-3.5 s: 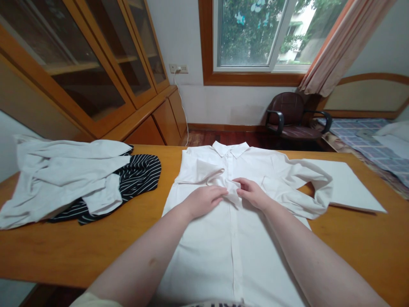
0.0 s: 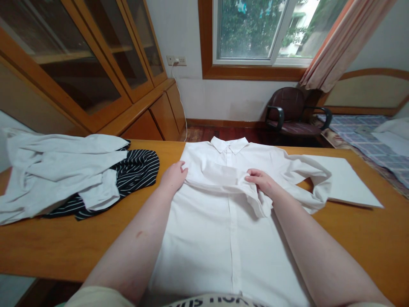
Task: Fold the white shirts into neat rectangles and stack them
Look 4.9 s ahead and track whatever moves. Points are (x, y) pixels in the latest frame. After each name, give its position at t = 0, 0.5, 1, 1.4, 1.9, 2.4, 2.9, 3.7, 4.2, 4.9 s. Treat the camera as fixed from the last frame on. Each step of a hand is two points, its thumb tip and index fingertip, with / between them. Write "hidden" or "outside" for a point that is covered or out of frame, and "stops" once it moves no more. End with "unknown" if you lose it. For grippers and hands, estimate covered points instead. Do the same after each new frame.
left hand: (186, 169)/(185, 163) (175, 164)/(177, 163) (180, 165)/(179, 169) (175, 164)/(176, 166) (196, 153)/(196, 151) (186, 154)/(185, 154) (179, 151)/(179, 148) (198, 155)/(188, 147) (198, 155)/(188, 147) (192, 154)/(188, 149)
right hand: (246, 179)/(249, 180) (258, 166)/(255, 158) (248, 171)/(251, 162) (245, 174)/(249, 170) (245, 175)/(246, 173) (250, 172)/(249, 167) (255, 172)/(254, 156) (262, 168)/(257, 160) (266, 185)/(265, 179) (285, 164)/(287, 162)

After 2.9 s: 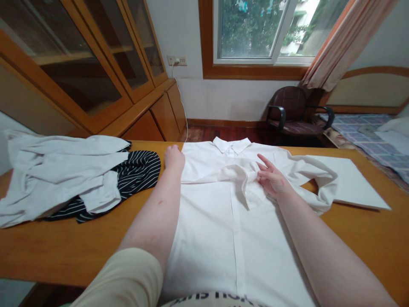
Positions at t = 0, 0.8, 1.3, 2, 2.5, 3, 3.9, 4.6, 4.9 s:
left hand: (180, 152)/(180, 149) (200, 156)/(189, 148) (200, 156)/(189, 148) (194, 155)/(190, 150) (181, 155)/(180, 153) (180, 155)/(179, 148) (189, 149)/(190, 146) (198, 150)/(198, 146) (205, 154)/(198, 146)
right hand: (258, 173)/(257, 156) (266, 170)/(260, 161) (270, 187)/(269, 180) (288, 165)/(291, 163) (280, 172)/(285, 166) (286, 166)/(290, 167) (292, 168)/(291, 170) (291, 165)/(292, 165) (291, 166)/(292, 166)

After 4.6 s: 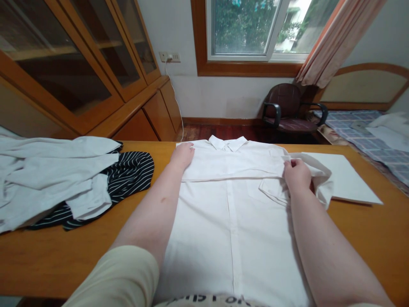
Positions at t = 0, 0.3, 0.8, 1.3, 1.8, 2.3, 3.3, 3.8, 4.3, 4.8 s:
left hand: (193, 149)/(193, 146) (200, 154)/(192, 145) (200, 156)/(194, 146) (190, 149)/(179, 142) (203, 178)/(202, 165) (175, 183)/(174, 168) (169, 177)/(172, 177) (168, 177)/(170, 179) (172, 171)/(171, 173) (167, 170)/(165, 173)
right hand: (286, 163)/(288, 163) (287, 163)/(288, 164) (264, 165)/(263, 157) (262, 166)/(263, 160) (260, 167)/(263, 160) (262, 165)/(264, 161) (270, 162)/(270, 161) (269, 162)/(268, 162) (269, 162)/(270, 159) (271, 163)/(277, 163)

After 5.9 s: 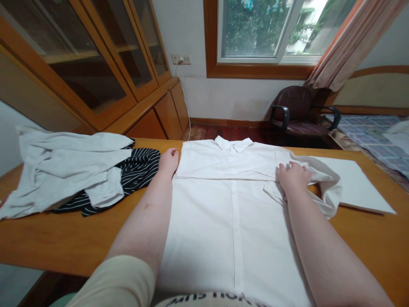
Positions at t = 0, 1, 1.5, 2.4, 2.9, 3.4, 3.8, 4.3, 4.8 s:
left hand: (178, 152)/(177, 149) (176, 155)/(179, 154) (203, 161)/(197, 151) (201, 153)/(192, 145) (201, 153)/(192, 145) (202, 155)/(200, 149) (243, 163)/(236, 153) (253, 185)/(252, 174) (259, 199)/(259, 179)
right hand: (280, 165)/(288, 164) (285, 167)/(283, 166) (275, 165)/(277, 158) (262, 190)/(273, 167) (297, 168)/(296, 168) (302, 165)/(304, 162) (319, 165)/(323, 163) unknown

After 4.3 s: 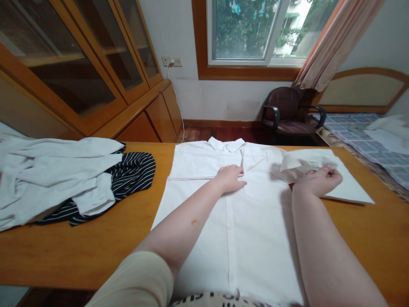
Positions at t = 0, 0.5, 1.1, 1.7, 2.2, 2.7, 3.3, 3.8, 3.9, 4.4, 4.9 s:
left hand: (246, 184)/(244, 173) (251, 197)/(252, 178) (251, 197)/(252, 177) (251, 194)/(252, 176) (247, 186)/(248, 172) (243, 166)/(237, 151) (179, 153)/(185, 153) (175, 166)/(174, 157) (170, 164)/(169, 156) (178, 167)/(178, 157) (173, 163)/(169, 165)

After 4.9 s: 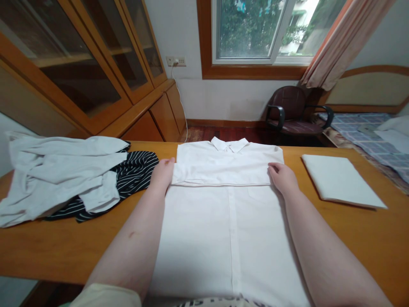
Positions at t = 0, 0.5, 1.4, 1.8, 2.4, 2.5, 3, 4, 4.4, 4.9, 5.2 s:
left hand: (176, 163)/(173, 164) (178, 163)/(178, 164) (185, 163)/(186, 160) (185, 163)/(186, 161) (185, 163)/(186, 161) (185, 162)/(185, 160) (182, 162)/(185, 161) (183, 162)/(186, 161) (183, 162)/(186, 161) (182, 161)/(185, 157) (181, 161)/(184, 156)
right hand: (270, 168)/(269, 166) (280, 168)/(284, 167) (277, 157)/(276, 150) (269, 154)/(275, 148) (273, 153)/(273, 149) (285, 149)/(282, 148) (283, 152)/(281, 153) (284, 149)/(282, 149) (291, 148)/(287, 148) (284, 151)/(280, 151) (285, 150)/(281, 151)

